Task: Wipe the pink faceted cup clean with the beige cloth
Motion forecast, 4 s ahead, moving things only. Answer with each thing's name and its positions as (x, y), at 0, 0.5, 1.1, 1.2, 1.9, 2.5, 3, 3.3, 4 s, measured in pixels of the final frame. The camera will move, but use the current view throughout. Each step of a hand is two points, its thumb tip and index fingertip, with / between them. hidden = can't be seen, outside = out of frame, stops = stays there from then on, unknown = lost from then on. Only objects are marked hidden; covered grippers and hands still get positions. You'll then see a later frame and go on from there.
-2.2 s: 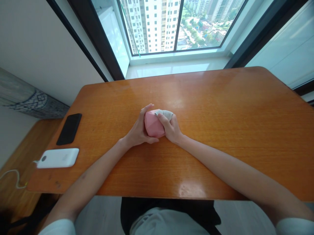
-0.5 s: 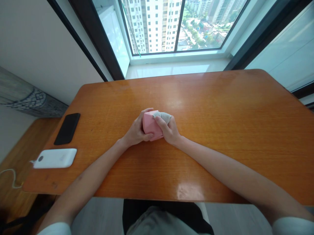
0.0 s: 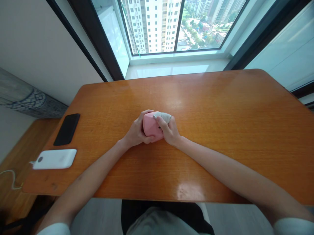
left hand: (157, 140)/(153, 112) (158, 144)/(153, 112) (158, 147)/(154, 113) (158, 144)/(153, 112) (158, 144)/(153, 112) (158, 146)/(154, 114) (158, 149)/(153, 112) (158, 144)/(153, 113) (159, 146)/(153, 113)

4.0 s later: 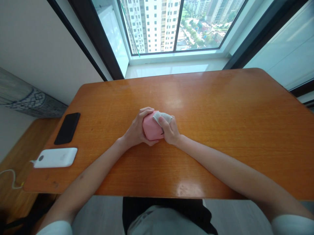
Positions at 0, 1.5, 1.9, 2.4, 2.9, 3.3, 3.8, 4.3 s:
pink faceted cup: (153, 126) (148, 124) (140, 129) (147, 122) (147, 120) (147, 119) stops
beige cloth: (164, 117) hidden (147, 122) (154, 116) (147, 118) (149, 118) (158, 110) (161, 108)
left hand: (159, 144)/(153, 112) (142, 120)/(154, 112) (141, 117)/(149, 115) (153, 129)/(147, 110) unknown

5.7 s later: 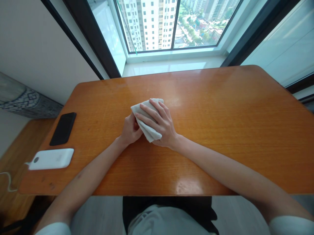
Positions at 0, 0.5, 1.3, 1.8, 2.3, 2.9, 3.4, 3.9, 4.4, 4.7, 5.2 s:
pink faceted cup: (141, 119) (144, 118) (144, 118) (146, 117) (141, 119) (141, 121) (149, 117) (150, 116) (149, 114) (146, 118) (149, 115)
beige cloth: (147, 119) (154, 114) (155, 111) (158, 108) (150, 117) (149, 117) (159, 111) (160, 107) (162, 104) (154, 113) (161, 106)
left hand: (149, 124)/(144, 117) (150, 122)/(145, 111) (150, 122)/(145, 110) (150, 122)/(145, 108) (149, 123)/(144, 112) (149, 123)/(144, 115) (155, 126)/(150, 110) (156, 126)/(149, 112) stops
right hand: (145, 129)/(137, 113) (150, 121)/(143, 105) (151, 119)/(143, 104) (154, 118)/(147, 101) (148, 124)/(141, 107) (147, 126)/(138, 111) (155, 115)/(149, 101) (157, 111)/(149, 100) (159, 109)/(151, 98) (153, 118)/(144, 106) (158, 113)/(150, 100)

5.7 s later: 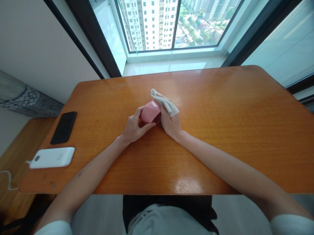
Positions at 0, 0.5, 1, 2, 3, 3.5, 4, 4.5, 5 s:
pink faceted cup: (151, 113) (148, 114) (148, 114) (150, 113) (151, 116) (152, 112) (146, 116) (145, 117) (147, 115)
beige cloth: (165, 103) (158, 110) (152, 114) (163, 104) (160, 109) (168, 102) (155, 111) (154, 111) (151, 114)
right hand: (160, 109)/(152, 96) (155, 115)/(148, 101) (149, 124)/(141, 110) (159, 110)/(151, 96) (155, 116)/(150, 101) (164, 103)/(155, 96) (151, 120)/(143, 106) (150, 121)/(143, 107) (146, 125)/(138, 113)

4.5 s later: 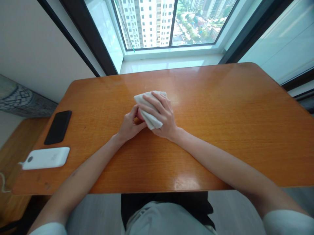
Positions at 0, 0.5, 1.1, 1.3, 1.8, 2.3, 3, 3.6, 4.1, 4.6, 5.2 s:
pink faceted cup: (141, 115) (143, 113) (146, 111) (145, 112) (141, 115) (144, 113) (147, 110) (143, 113) (140, 116) (143, 115) (147, 111)
beige cloth: (150, 109) (147, 111) (158, 101) (149, 110) (150, 109) (148, 111) (160, 100) (148, 111) (149, 110) (150, 109) (158, 101)
right hand: (146, 119)/(138, 105) (142, 123)/(134, 110) (152, 109)/(144, 96) (144, 121)/(135, 108) (147, 117)/(139, 104) (144, 122)/(137, 108) (156, 108)/(148, 94) (143, 124)/(135, 111) (146, 120)/(138, 106) (147, 117)/(139, 104) (154, 109)/(146, 95)

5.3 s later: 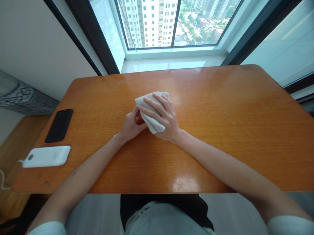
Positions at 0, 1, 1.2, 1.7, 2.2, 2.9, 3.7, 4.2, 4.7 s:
beige cloth: (152, 112) (151, 112) (164, 100) (156, 107) (152, 112) (166, 101) (162, 101) (163, 101) (156, 108)
right hand: (148, 121)/(140, 106) (148, 122)/(140, 108) (159, 108)/(151, 94) (154, 113)/(147, 98) (149, 122)/(141, 107) (161, 104)/(152, 93) (158, 106)/(150, 94) (159, 105)/(150, 95) (151, 117)/(145, 102)

